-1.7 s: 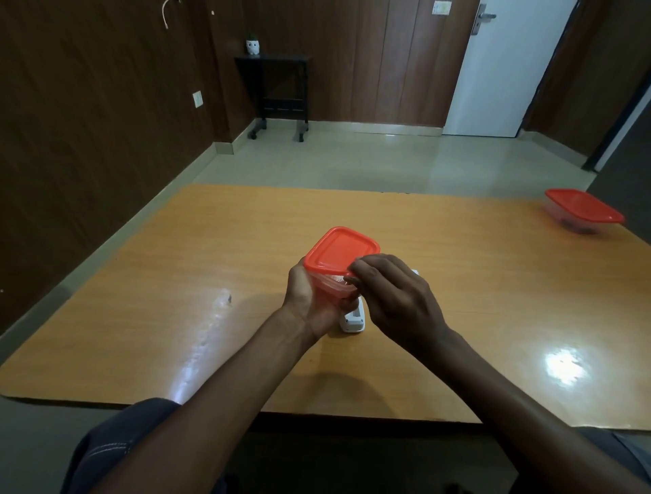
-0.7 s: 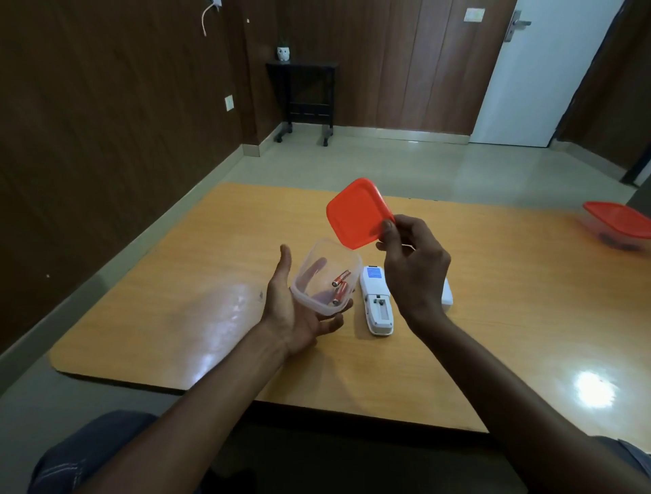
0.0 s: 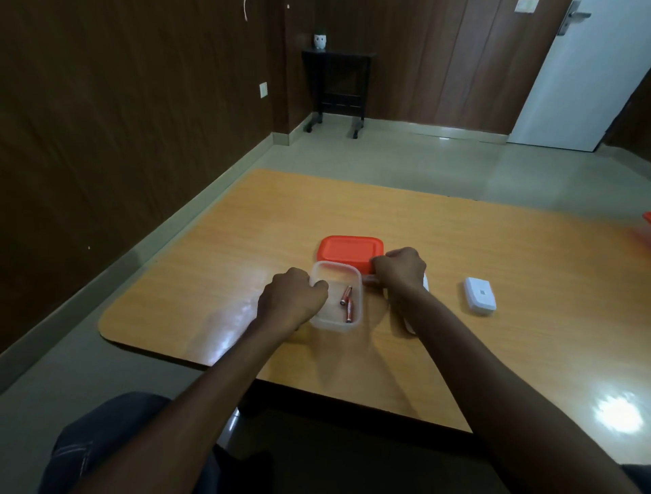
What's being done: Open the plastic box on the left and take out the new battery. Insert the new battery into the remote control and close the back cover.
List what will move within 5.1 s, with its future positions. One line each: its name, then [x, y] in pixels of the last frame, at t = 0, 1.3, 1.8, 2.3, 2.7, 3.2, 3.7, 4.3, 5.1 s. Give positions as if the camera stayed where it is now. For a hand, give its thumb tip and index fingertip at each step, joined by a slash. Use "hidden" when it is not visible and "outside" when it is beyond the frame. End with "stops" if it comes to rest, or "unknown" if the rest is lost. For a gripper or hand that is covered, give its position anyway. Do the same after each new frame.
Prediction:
small clear plastic box: [336, 295] [358, 295] stops
red battery: [346, 295] [348, 265] [406, 264] [462, 312] [463, 318] [445, 298] [435, 309] [434, 314] [440, 316]
red battery: [350, 311] [350, 311] [382, 318] [417, 327] [407, 335] [406, 337] [406, 337] [406, 337] [398, 334]
left hand: [319, 285]/[308, 298] [340, 280]/[331, 277] [361, 303]/[354, 297] [419, 313]/[419, 310] [400, 320]/[403, 319] [435, 326]/[416, 295] [435, 326]/[412, 313] [437, 328]/[413, 316] [382, 296]/[402, 295]
right hand: [385, 266]/[380, 265] [353, 268]/[349, 262] [408, 273]/[405, 268] [457, 317]/[457, 308] [455, 322]/[455, 312] [439, 293]/[445, 287] [434, 305]/[432, 300] [429, 311]/[424, 308] [399, 335]/[402, 327]

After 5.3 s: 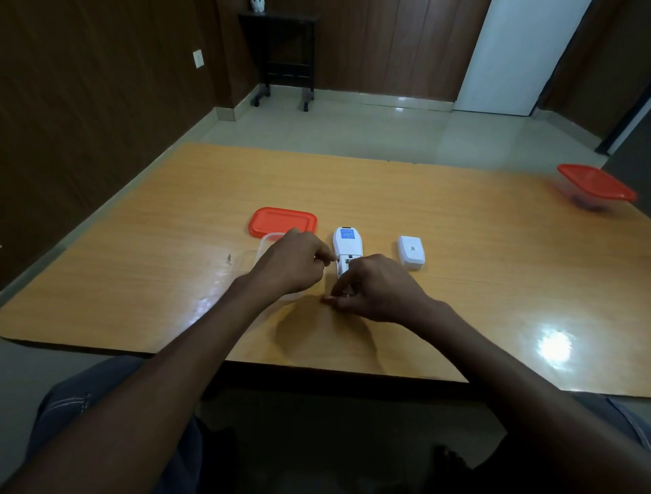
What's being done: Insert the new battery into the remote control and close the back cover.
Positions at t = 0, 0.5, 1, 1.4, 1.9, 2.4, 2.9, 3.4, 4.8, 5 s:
red battery: [329, 299] [359, 261] [351, 269] [350, 271] [350, 272] [350, 269] hidden hidden hidden hidden
white remote control: [348, 255] [349, 259] [349, 258] [349, 258] [350, 259] [351, 259] [349, 252] [351, 246] [362, 219] [357, 216]
white battery cover: [411, 252] [411, 252] [411, 252] [411, 252] [411, 252] [406, 246] [355, 265] [360, 258] [387, 243] [381, 240]
left hand: [314, 259]/[335, 256] [344, 275]/[342, 254] [355, 288]/[344, 265] [359, 286]/[344, 269] [360, 288]/[345, 270] [354, 287]/[344, 262] [321, 262]/[338, 256] [329, 255]/[346, 253] [379, 228]/[361, 207] [372, 231]/[355, 207]
right hand: [326, 295]/[331, 290] [366, 259]/[367, 250] [353, 257]/[353, 249] [350, 256]/[348, 259] [366, 264]/[350, 263] [405, 244]/[411, 247] [339, 271]/[356, 254] [345, 264]/[363, 250] [363, 255]/[380, 223] [369, 255]/[384, 227]

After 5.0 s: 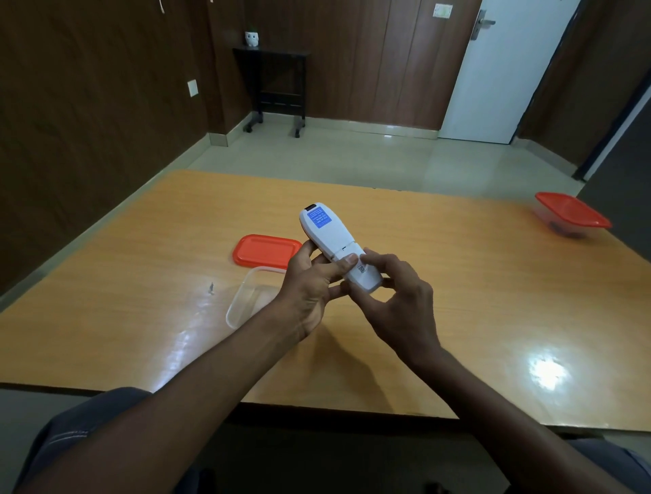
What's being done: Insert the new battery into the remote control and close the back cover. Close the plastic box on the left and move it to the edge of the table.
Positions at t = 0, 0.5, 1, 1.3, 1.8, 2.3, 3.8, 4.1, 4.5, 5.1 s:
small red plastic lid: [267, 252] [267, 252] [267, 252] [267, 252] [267, 252] [267, 252] [242, 240] [249, 238] [267, 259] [299, 256]
small clear plastic box: [256, 298] [256, 298] [256, 298] [256, 298] [256, 298] [256, 298] [246, 300] [251, 292] [269, 284] hidden
white remote control: [340, 247] [324, 247] [318, 256] [322, 258] [352, 261] [350, 255] [334, 225] stops
white battery cover: [363, 271] [342, 271] [328, 280] [332, 281] hidden hidden hidden hidden hidden hidden
left hand: [354, 261]/[338, 236] [328, 232]/[329, 223] [296, 222]/[332, 232] [306, 228]/[331, 233] [332, 253]/[335, 231] [332, 237]/[344, 248] [245, 290]/[247, 284] [251, 281]/[248, 276] [278, 263]/[283, 240] [289, 242]/[284, 223]
right hand: [352, 285]/[366, 257] [338, 300]/[353, 258] [327, 309]/[337, 270] [328, 310]/[341, 273] [362, 280]/[358, 271] [362, 262]/[359, 266] [269, 249]/[284, 240] [277, 247]/[277, 231] [284, 288]/[286, 256] [290, 305]/[314, 260]

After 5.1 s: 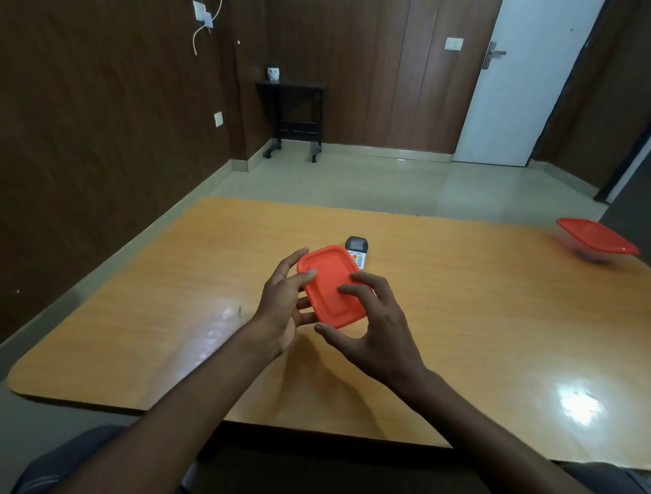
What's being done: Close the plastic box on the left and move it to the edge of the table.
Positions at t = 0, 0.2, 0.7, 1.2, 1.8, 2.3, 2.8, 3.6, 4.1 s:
small red plastic lid: [334, 285] [337, 284] [338, 278] [333, 300] [364, 308] [367, 297] [366, 290] [135, 341] [44, 342]
small clear plastic box: hidden hidden hidden hidden hidden hidden hidden [145, 369] [54, 374]
left hand: [315, 268]/[311, 250] [318, 267]/[314, 247] [314, 264]/[309, 251] [321, 244]/[321, 267] [355, 265]/[346, 273] [353, 261]/[342, 292] [327, 272]/[340, 284] [126, 340]/[143, 330] [47, 321]/[49, 341]
right hand: [317, 329]/[340, 285] [320, 326]/[344, 282] [376, 273]/[361, 271] [369, 275]/[355, 280] [399, 248]/[382, 287] [405, 255]/[384, 299] [383, 274]/[366, 284] [163, 353]/[198, 325] [67, 353]/[115, 336]

